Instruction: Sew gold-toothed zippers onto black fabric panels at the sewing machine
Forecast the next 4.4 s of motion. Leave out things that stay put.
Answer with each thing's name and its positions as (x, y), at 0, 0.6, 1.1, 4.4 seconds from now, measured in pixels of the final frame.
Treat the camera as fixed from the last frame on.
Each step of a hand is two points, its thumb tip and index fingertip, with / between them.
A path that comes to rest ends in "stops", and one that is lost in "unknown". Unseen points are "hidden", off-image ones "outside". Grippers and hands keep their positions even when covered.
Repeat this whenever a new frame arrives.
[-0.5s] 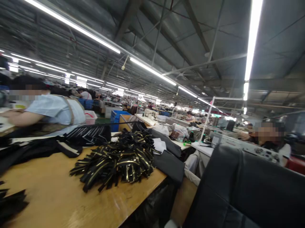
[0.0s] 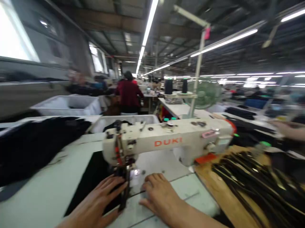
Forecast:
black fabric panel: (95, 184) (85, 181) (91, 174) (84, 205)
gold-toothed zipper: (125, 190) (120, 197) (121, 193) (119, 198)
left hand: (116, 211)/(126, 188) (115, 211)/(125, 188) (113, 214)/(122, 184) (107, 220)/(114, 207)
right hand: (137, 206)/(142, 193) (127, 191)/(119, 187) (131, 185)/(120, 179) (127, 212)/(116, 196)

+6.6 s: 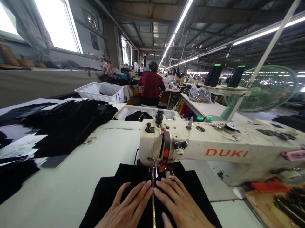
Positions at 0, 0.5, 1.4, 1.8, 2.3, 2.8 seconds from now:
black fabric panel: (116, 194) (116, 193) (116, 194) (119, 186) (120, 186) (120, 179)
gold-toothed zipper: (153, 205) (153, 203) (154, 205) (154, 198) (154, 198) (154, 185)
black fabric panel with strap and ring: (189, 191) (189, 189) (189, 190) (187, 184) (186, 183) (184, 175)
left hand: (131, 211)/(155, 192) (126, 210)/(156, 191) (128, 209)/(154, 190) (143, 215)/(155, 181) (147, 218)/(155, 180) (144, 186)/(153, 178)
right hand: (164, 211)/(152, 191) (160, 189)/(155, 180) (159, 205)/(151, 190) (160, 193)/(151, 179) (160, 190)/(152, 178) (159, 183)/(153, 177)

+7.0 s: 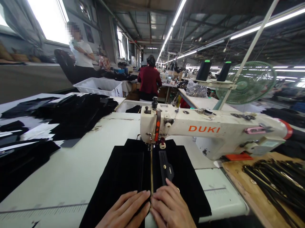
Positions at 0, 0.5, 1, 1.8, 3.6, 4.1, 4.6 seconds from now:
black fabric panel: (124, 177) hidden hidden (127, 142) stops
gold-toothed zipper: (152, 174) (151, 164) (151, 157) (150, 150) (145, 155) (149, 152) (149, 153)
black fabric panel with strap and ring: (180, 175) (177, 165) (174, 157) (174, 151) (171, 152) (175, 152) (175, 149)

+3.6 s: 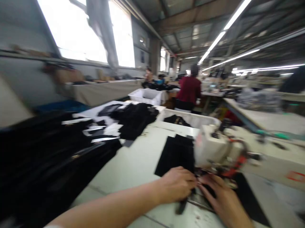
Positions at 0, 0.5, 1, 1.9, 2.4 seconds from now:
black fabric panel: (176, 157) (176, 156) (176, 156) (176, 156) (182, 153)
gold-toothed zipper: (196, 180) (200, 177) (200, 178) (200, 177) (203, 174)
left hand: (195, 193)/(200, 189) (193, 186)/(205, 187) (194, 189)/(206, 187) (191, 180)/(202, 181) (204, 184)/(222, 186)
right hand: (199, 182)/(199, 180) (207, 187)/(203, 174) (206, 175)/(204, 172) (205, 183)/(202, 183) (205, 183)/(202, 183)

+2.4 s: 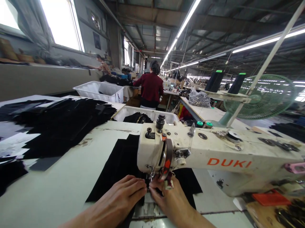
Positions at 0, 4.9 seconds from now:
left hand: (141, 200)/(161, 194) outside/(136, 218)
right hand: (153, 186)/(150, 189) outside

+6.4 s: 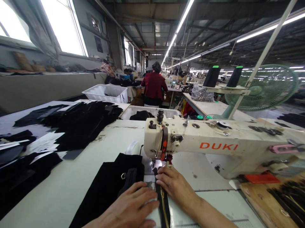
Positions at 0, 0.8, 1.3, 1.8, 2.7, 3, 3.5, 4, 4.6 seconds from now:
black fabric panel with strap and ring: (110, 190) (122, 190) (123, 193) (127, 193) (127, 186) (127, 187) (127, 187) (127, 187) (127, 185)
gold-toothed zipper: (163, 201) (157, 200) (157, 201) (158, 204) (158, 195) (158, 195) (157, 195) (158, 194) (157, 191)
left hand: (154, 215)/(162, 204) (142, 177)/(147, 161) (141, 194)/(148, 173) (144, 189)/(151, 170) (143, 189)/(156, 179) (143, 188)/(156, 174) (145, 189)/(155, 173) (145, 190)/(156, 175) (144, 187)/(155, 170)
right hand: (159, 182)/(155, 181) (159, 189)/(153, 177) (159, 190)/(152, 179) (159, 189)/(152, 176) (157, 188)/(153, 181) (158, 188)/(153, 179) (154, 188)/(154, 172) (154, 188)/(154, 172) (154, 182)/(154, 170)

